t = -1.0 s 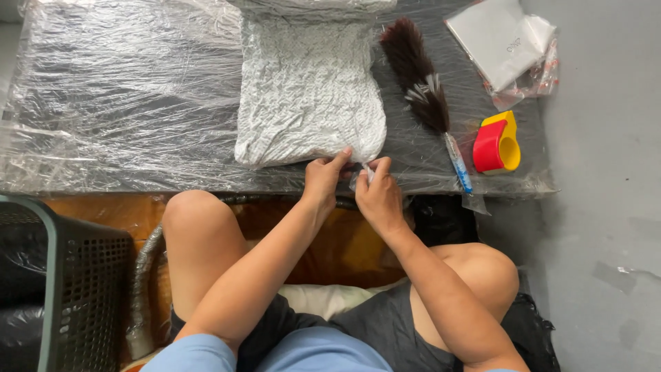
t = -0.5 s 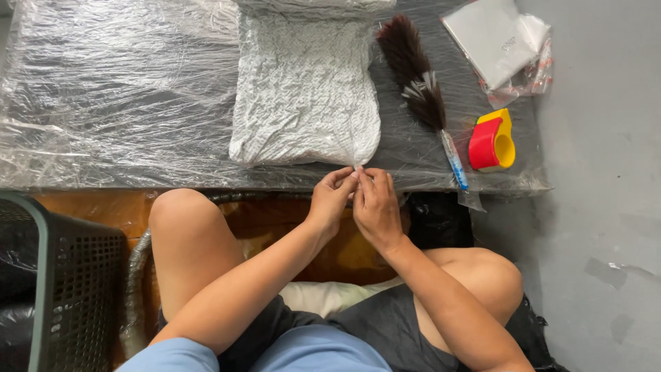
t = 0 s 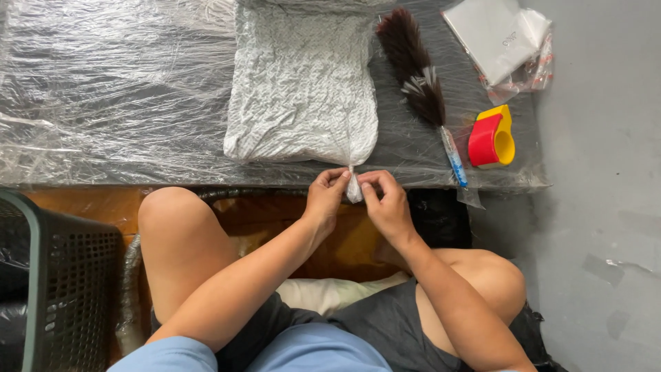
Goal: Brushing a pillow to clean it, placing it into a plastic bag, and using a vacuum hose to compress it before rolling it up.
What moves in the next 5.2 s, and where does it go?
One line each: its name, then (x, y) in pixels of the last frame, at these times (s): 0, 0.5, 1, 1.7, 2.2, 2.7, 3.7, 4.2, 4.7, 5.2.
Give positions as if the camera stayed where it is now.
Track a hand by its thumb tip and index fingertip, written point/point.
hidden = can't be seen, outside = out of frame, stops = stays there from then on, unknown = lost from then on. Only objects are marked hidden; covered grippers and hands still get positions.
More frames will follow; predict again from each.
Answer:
white pillow in clear plastic bag: (302, 88) (306, 86) (312, 87) (328, 89) (340, 93) (336, 90) (316, 90) (307, 86) (308, 89) (306, 98)
strip of clear tape: (632, 266) (632, 266) (632, 266) (632, 266) (632, 266) (648, 267) (606, 220) (383, 170) (369, 173) (368, 184)
left hand: (347, 172)/(346, 170) (351, 172)/(349, 171) (346, 171)/(347, 175) (354, 165)/(345, 168) (345, 163)/(344, 171) (344, 162)/(346, 170) (343, 169)/(350, 177) (316, 157)/(350, 175) (343, 162)/(354, 179) (344, 164)/(353, 181)
right hand: (363, 184)/(359, 182) (356, 184)/(359, 183) (342, 204)/(346, 202) (473, 159)/(465, 156) (593, 214)/(590, 202) outside (628, 227)/(624, 225) (383, 177)/(384, 183) (376, 173)/(374, 180) (379, 179)/(375, 178)

